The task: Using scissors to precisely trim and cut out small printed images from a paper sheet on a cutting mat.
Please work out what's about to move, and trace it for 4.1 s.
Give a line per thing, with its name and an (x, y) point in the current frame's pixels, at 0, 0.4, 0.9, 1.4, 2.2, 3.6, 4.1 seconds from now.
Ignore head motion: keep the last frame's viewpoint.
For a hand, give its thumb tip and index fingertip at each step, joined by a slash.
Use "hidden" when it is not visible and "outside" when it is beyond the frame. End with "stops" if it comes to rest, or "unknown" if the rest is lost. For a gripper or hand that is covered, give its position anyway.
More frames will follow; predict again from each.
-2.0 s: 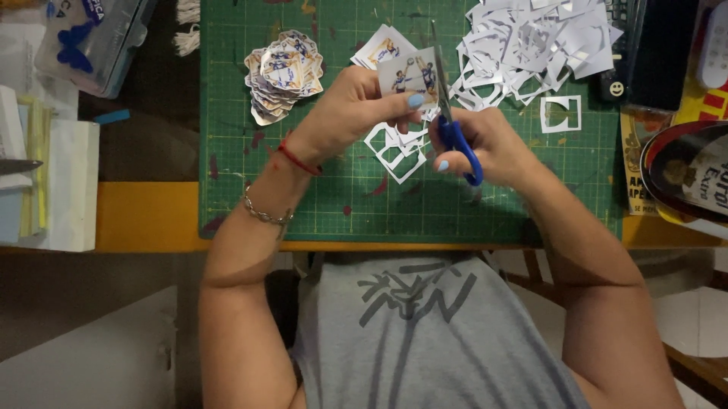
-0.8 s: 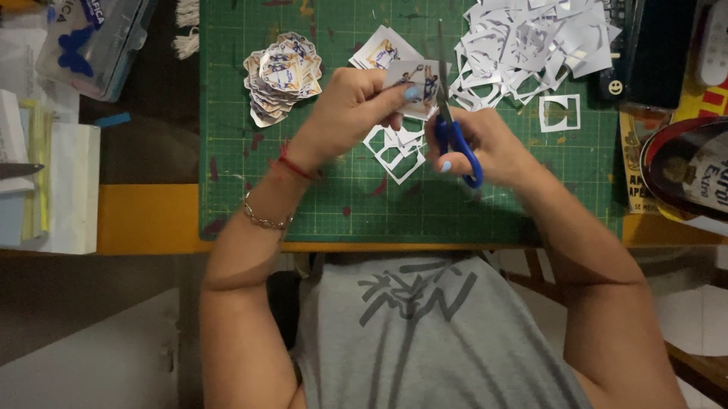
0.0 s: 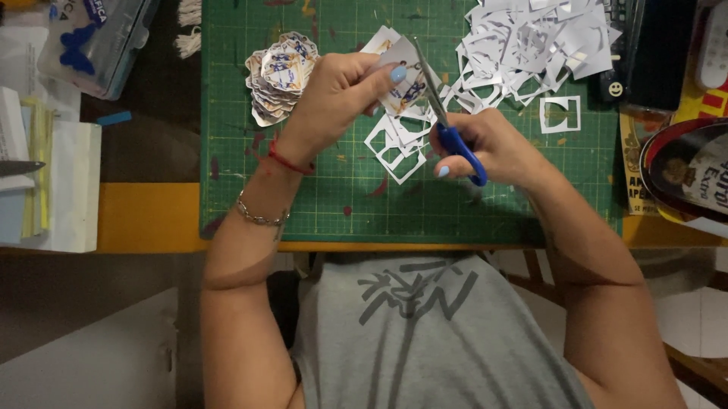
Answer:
small printed paper picture: (406, 77) (421, 87) (423, 86) (411, 83) (410, 90) (421, 86) (419, 87)
left hand: (400, 74)/(386, 110) (421, 87)/(400, 122) (422, 85)/(403, 121) (407, 82)/(402, 103) (412, 85)/(409, 104) (413, 80)/(395, 112) (406, 79)/(400, 102)
right hand: (438, 174)/(443, 162) (444, 171)/(427, 151) (443, 166)/(431, 150) (446, 173)/(450, 163) (445, 178)/(438, 163) (442, 174)/(428, 158) (441, 173)/(438, 162)

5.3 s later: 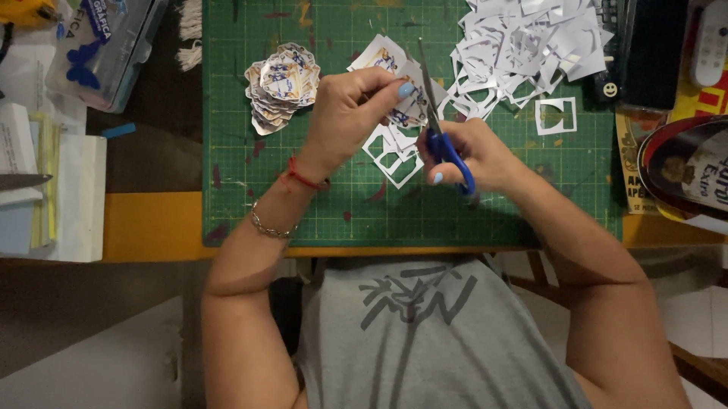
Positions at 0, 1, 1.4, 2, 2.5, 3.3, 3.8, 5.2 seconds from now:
small printed paper picture: (413, 95) (410, 92) (409, 92) (415, 100) (414, 98) (401, 89) (408, 99) (390, 89)
left hand: (404, 86)/(408, 100) (406, 88)/(402, 112) (402, 86)/(407, 102) (414, 97)/(405, 125) (412, 99)/(406, 122) (397, 80)/(406, 88) (406, 90)/(393, 115) (389, 79)/(387, 94)
right hand: (429, 178)/(428, 165) (427, 175)/(421, 160) (429, 177)/(428, 163) (431, 172)/(416, 153) (431, 175)/(425, 162) (428, 174)/(430, 162) (432, 175)/(423, 162) (425, 178)/(428, 166)

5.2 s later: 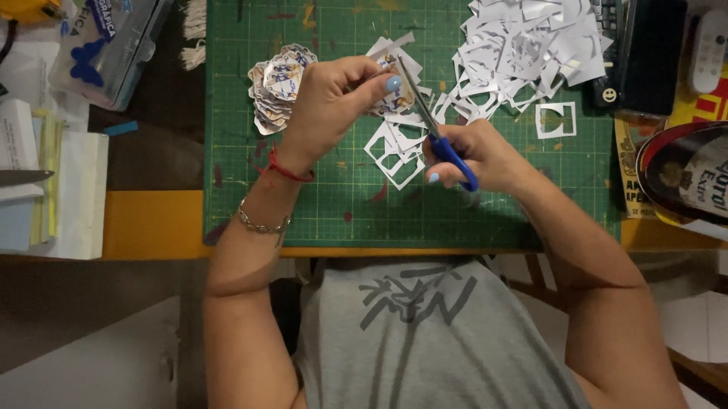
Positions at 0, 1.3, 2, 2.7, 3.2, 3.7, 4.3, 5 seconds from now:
blue-handled scissors: (435, 133) (433, 140) (440, 130) (445, 122) (496, 100) (486, 93) (404, 139) (466, 88)
small printed paper picture: (395, 91) (408, 123) (415, 110) (415, 99) hidden hidden hidden hidden
small printed paper picture: (386, 53) (386, 53) (386, 53) (386, 53) (386, 53) (386, 53) (386, 53) (380, 36)
bunch of white paper offcuts: (396, 153) (396, 153) (396, 153) (396, 153) (396, 153) (396, 153) (425, 99) (417, 121)
left hand: (394, 81)/(392, 96) (417, 109)/(407, 130) (412, 108)/(399, 128) (401, 96)/(389, 121) (282, 24)/(267, 37) (324, 29)/(329, 43) (378, 85)/(393, 56) (382, 46)/(383, 44)
right hand: (428, 180)/(431, 168) (429, 188)/(427, 173) (429, 176)/(429, 165) (429, 165)/(439, 160) (474, 132)/(474, 132) (460, 124)/(463, 121) (409, 153)/(415, 121) (436, 119)/(449, 102)

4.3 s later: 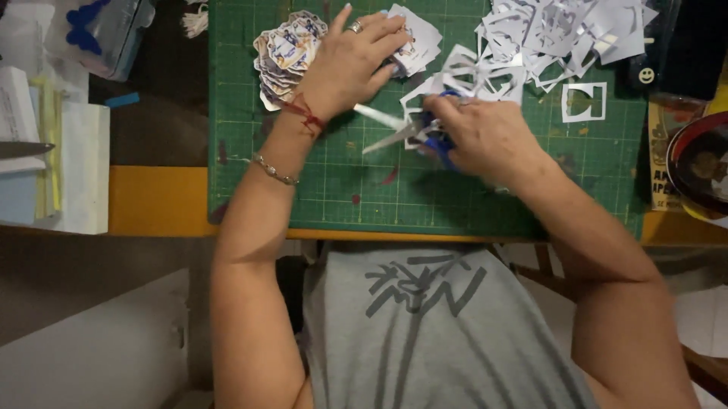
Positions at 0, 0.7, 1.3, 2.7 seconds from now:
blue-handled scissors: (419, 128) (491, 75) (460, 97) (452, 106)
small printed paper picture: (413, 38) (408, 28) (425, 23) (433, 58)
bunch of white paper offcuts: (446, 91) (439, 123) stops
left hand: (393, 67)/(410, 35) (399, 25)/(400, 23) (405, 58)/(413, 8) (434, 77)/(427, 101)
right hand: (423, 144)/(431, 109) (455, 109)/(470, 90) (444, 142)/(438, 126) (441, 156)/(432, 140)

